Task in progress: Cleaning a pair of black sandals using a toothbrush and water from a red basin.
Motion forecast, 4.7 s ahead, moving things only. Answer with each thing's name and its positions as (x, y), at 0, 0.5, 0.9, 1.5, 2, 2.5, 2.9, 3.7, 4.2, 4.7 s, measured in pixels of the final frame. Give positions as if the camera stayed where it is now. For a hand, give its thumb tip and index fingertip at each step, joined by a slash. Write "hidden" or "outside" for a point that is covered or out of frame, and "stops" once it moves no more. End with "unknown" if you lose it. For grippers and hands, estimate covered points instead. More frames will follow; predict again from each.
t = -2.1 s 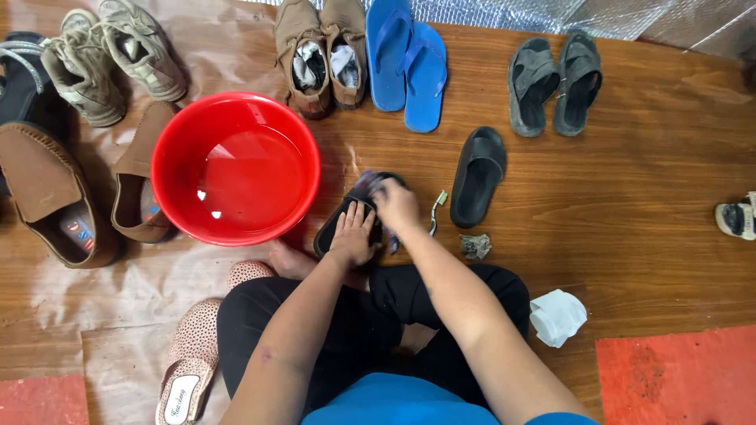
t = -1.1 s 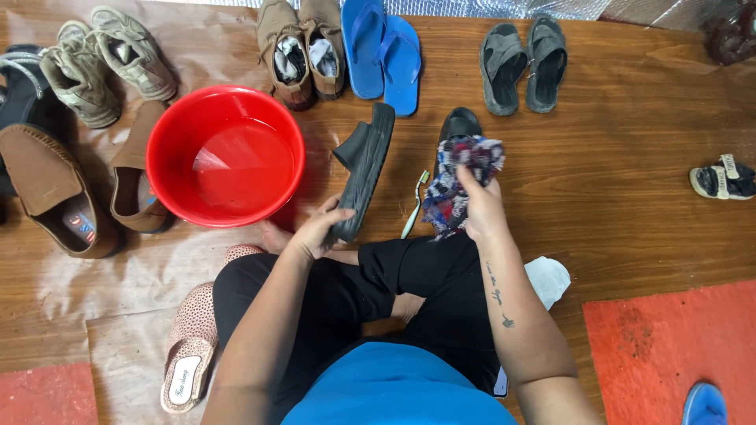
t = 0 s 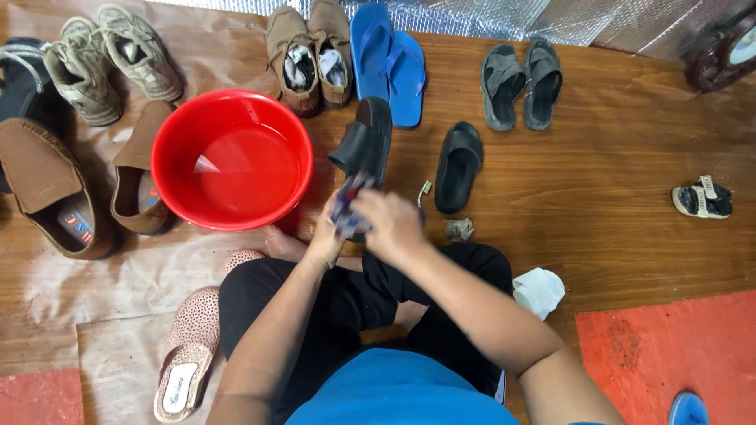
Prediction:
black slide sandal: (365, 153) (364, 162) (357, 163) (381, 174) (352, 212) (348, 213) (350, 213) (353, 212) (345, 183) (350, 195)
multicolored checkered cloth: (350, 205) (439, 265) (434, 294) stops
white and green toothbrush: (422, 196) (422, 196) (422, 196) (420, 207) (450, 187) (371, 212) (369, 214) (366, 208) (391, 197) (374, 198)
left hand: (361, 220)/(340, 188) (370, 217)/(343, 185) (366, 214)/(337, 186) (373, 211)/(356, 196) (332, 227)/(317, 214) (327, 218)/(306, 209) (331, 217)/(309, 211) (336, 210)/(316, 213) (330, 200)/(304, 206) (339, 213)/(319, 216)
right hand: (372, 230)/(355, 204) (455, 285)/(438, 252) (412, 217)/(420, 211) (426, 219)/(426, 224) (458, 220)/(451, 207) (391, 217)/(396, 229) (387, 219)/(392, 226) (388, 224)/(383, 214) (404, 221)/(397, 202) (393, 221)/(381, 203)

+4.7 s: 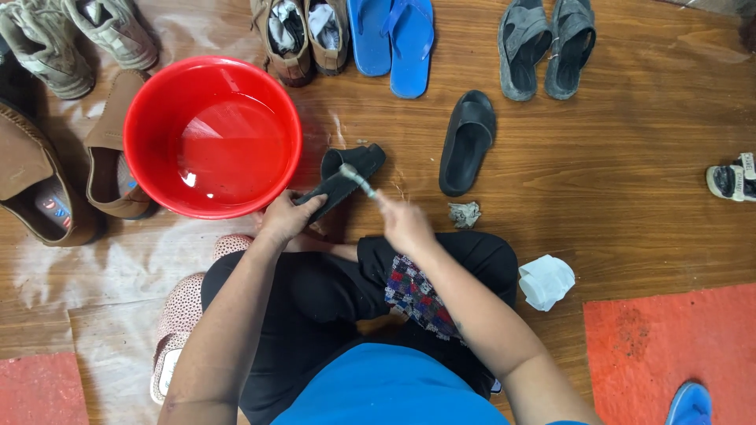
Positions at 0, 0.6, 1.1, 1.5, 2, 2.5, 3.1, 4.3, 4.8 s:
white and green toothbrush: (365, 187) (366, 188) (387, 175) (394, 175) (367, 213) (397, 180) (340, 202) (372, 170) (372, 162)
left hand: (328, 202)/(308, 202) (325, 201)/(308, 202) (327, 199)/(307, 201) (326, 201)/(306, 200) (325, 196)/(308, 199) (339, 217)/(318, 190) (318, 218)/(304, 188) (314, 220)/(303, 194) (310, 221)/(298, 196)
right hand: (386, 211)/(373, 191) (388, 213)/(377, 195) (401, 204)/(394, 185) (407, 206)/(398, 187) (387, 233)/(374, 217) (406, 206)/(400, 186) (369, 230)/(351, 206) (389, 200)/(377, 177) (389, 196)/(376, 170)

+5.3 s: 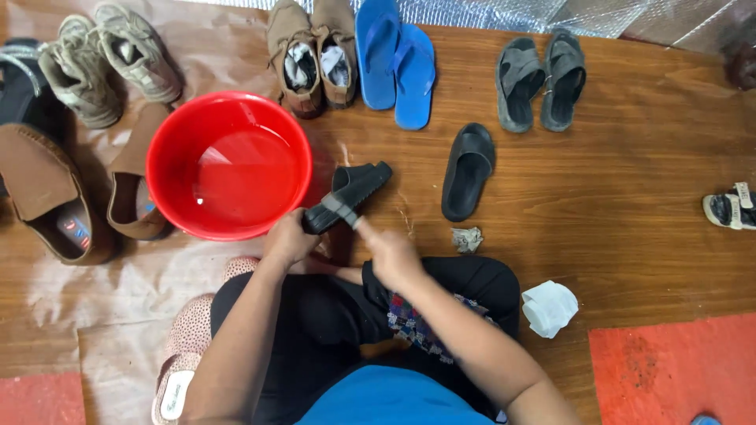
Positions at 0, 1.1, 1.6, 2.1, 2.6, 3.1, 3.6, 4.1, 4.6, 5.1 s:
black slide sandal: (348, 195) (346, 190) (349, 192) (351, 194) (352, 195) (386, 199) (385, 193) (364, 203) stops
white and green toothbrush: (347, 214) (399, 177) (383, 179) (356, 205) (433, 186) (463, 165) (431, 158) (379, 175) (375, 235) (387, 212)
left hand: (317, 241)/(310, 219) (317, 240)/(308, 218) (316, 240)/(309, 217) (319, 240)/(312, 219) (316, 240)/(308, 219) (337, 250)/(337, 221) (350, 247)/(325, 184) (371, 235)/(361, 210) (368, 229)/(357, 203) (369, 228)/(355, 206)
right hand: (372, 243)/(357, 218) (409, 217)/(404, 183) (397, 207)/(387, 181) (382, 236)/(366, 210) (434, 205)/(435, 200) (451, 170)/(446, 174) (381, 200)/(418, 163) (355, 229)/(376, 177) (397, 249)/(389, 233) (411, 236)/(402, 218)

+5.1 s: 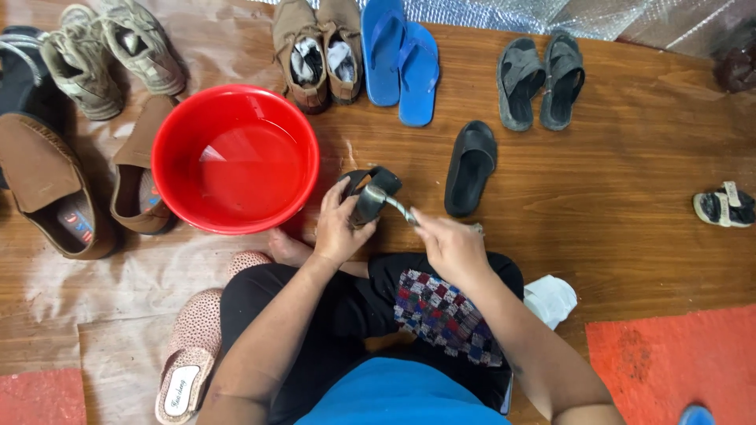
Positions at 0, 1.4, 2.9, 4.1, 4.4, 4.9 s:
black slide sandal: (372, 196) (372, 192) (373, 185) (356, 174) (357, 177) (350, 188)
white and green toothbrush: (397, 205) (395, 206) (401, 184) (386, 213) (396, 228) (378, 204)
left hand: (376, 222)/(363, 200) (382, 224)/(363, 197) (367, 229)/(359, 183) (332, 214)/(344, 176) (333, 206)/(342, 177) (352, 220)/(336, 196)
right hand: (420, 230)/(412, 212) (419, 223)/(411, 204) (421, 202)/(416, 184) (412, 215)/(401, 208) (414, 238)/(408, 229) (396, 234)/(385, 203)

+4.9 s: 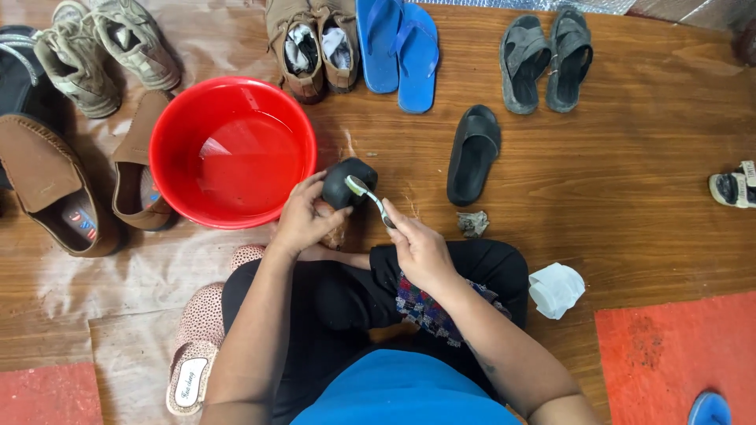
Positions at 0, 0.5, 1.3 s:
left hand: (351, 216)/(335, 193) (339, 220)/(331, 194) (315, 231)/(313, 208)
right hand: (394, 231)/(383, 199) (396, 227)/(387, 192) (381, 238)/(372, 205)

